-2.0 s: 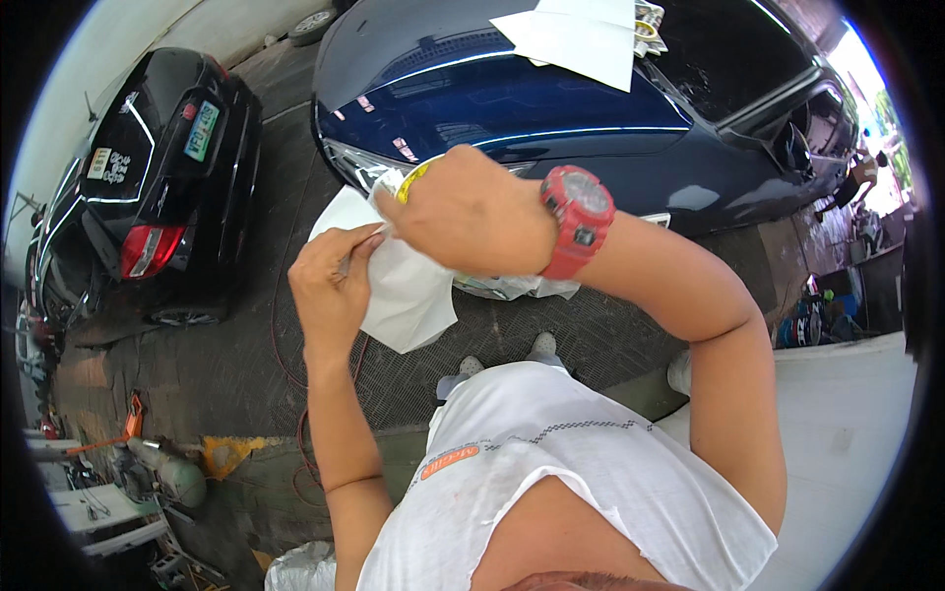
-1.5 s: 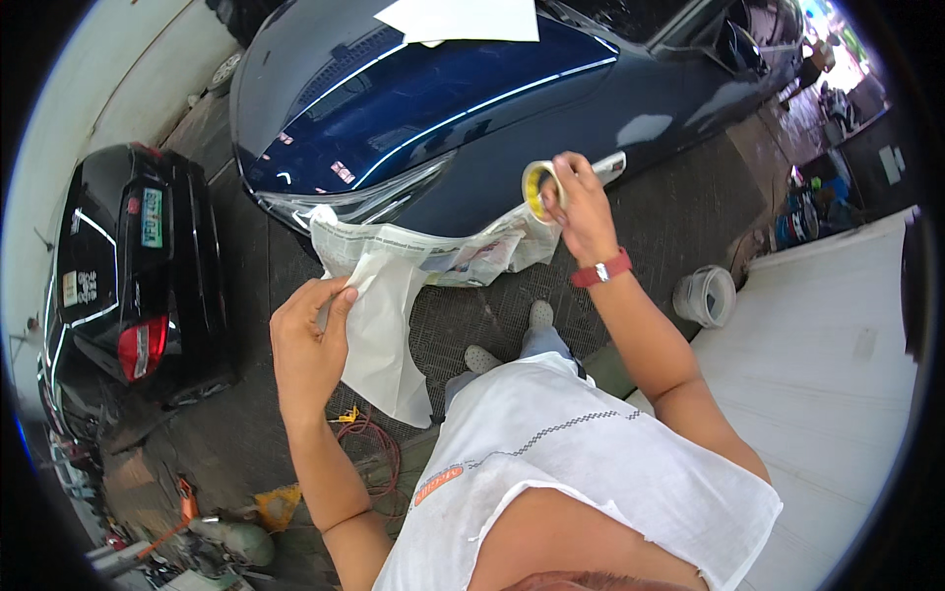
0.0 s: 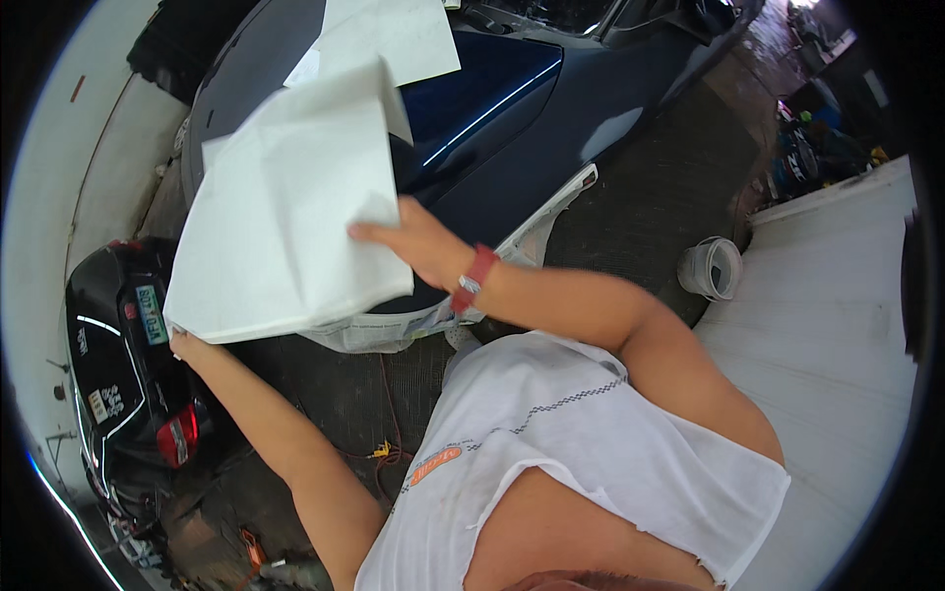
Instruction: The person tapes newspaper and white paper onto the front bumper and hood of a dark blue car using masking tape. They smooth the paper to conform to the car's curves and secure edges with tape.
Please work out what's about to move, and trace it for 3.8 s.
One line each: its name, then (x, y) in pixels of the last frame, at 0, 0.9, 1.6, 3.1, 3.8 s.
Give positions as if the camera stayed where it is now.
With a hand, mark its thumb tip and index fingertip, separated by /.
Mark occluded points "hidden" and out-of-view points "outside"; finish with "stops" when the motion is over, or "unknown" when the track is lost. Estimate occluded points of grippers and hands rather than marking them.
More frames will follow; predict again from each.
large white paper sheet: (288, 214) (342, 166) (397, 134) (441, 161) (440, 158)
masking tape roll with yellow core: hidden hidden (607, 112) (602, 91) (602, 90)
left hand: (172, 317)/(179, 313) (310, 288)/(314, 286) (341, 271)/(349, 270) (383, 244)/(353, 257) (381, 242)/(349, 257)
right hand: (351, 230)/(345, 216) (521, 79)/(532, 79) (556, 101)/(572, 99) (572, 88)/(583, 88) (571, 84)/(583, 86)

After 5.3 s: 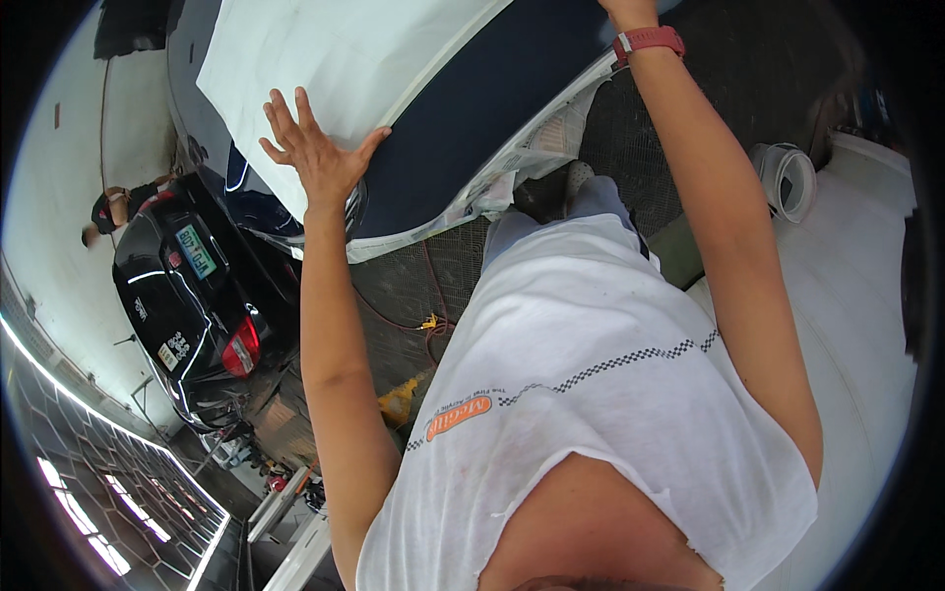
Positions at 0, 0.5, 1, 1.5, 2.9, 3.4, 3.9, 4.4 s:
large white paper sheet: (337, 59) (331, 35) (318, 22) (326, 2) outside (316, 6) stops
left hand: (393, 132)/(298, 88) (443, 75)/outside (477, 41)/outside (472, 37)/outside outside outside outside outside

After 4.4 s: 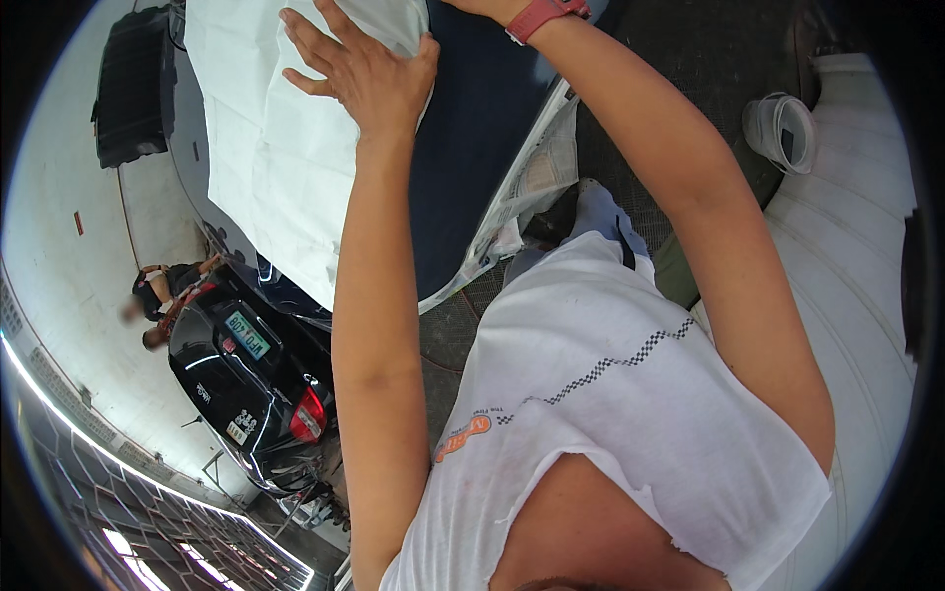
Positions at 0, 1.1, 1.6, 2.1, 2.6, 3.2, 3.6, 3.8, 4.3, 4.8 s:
large white paper sheet: (281, 130) (265, 108) (253, 111) (258, 93) (256, 74) stops
masking tape roll with yellow core: hidden (497, 28) (481, 10) (473, 3) outside (429, 1) (439, 57) (443, 65) (433, 59) (432, 58)
left hand: (434, 37)/outside (382, 9)/outside outside outside outside outside outside outside outside outside
right hand: outside (408, 39)/(431, 12) (403, 16)/outside (407, 25)/outside (440, 16)/outside (420, 17)/outside (424, 12)/(426, 6) (430, 19)/(427, 33) (416, 14)/(414, 29) (415, 14)/(413, 29)

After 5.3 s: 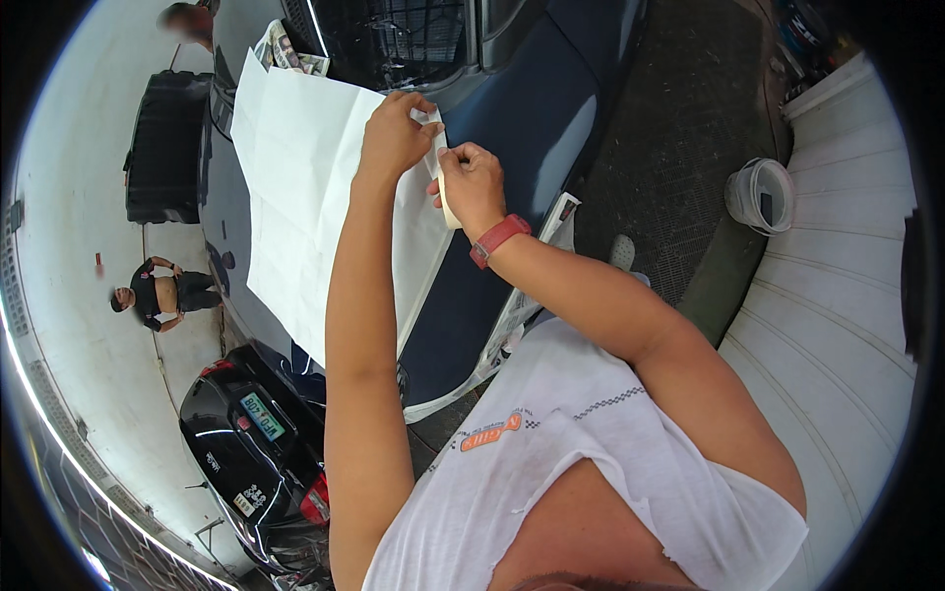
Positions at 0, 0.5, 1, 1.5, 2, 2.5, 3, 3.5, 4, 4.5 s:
masking tape roll with yellow core: (449, 199) (546, 173) (660, 217) (662, 177) (572, 219) (528, 295) (559, 279) (551, 282) (542, 286) (532, 289)
short strip of masking tape: hidden hidden hidden hidden hidden hidden (276, 368) (255, 301) (253, 301) (233, 331)
left hand: (436, 126)/(428, 110) (443, 150)/(433, 106) (442, 148)/(434, 100) (446, 175)/(441, 137) (558, 235)/(547, 218) (472, 298)/(472, 306) (283, 343)/(283, 348) (267, 282)/(263, 289) (264, 288)/(254, 292) (449, 334)/(439, 313)
right hand: (435, 154)/(436, 169) (532, 184)/(531, 183) (653, 212)/(651, 216) (657, 175)/(652, 173) (581, 225)/(557, 174) (521, 298)/(522, 297) (556, 284)/(565, 285) (731, 332)/(739, 332) (678, 335)/(686, 334) (539, 309)/(529, 251)

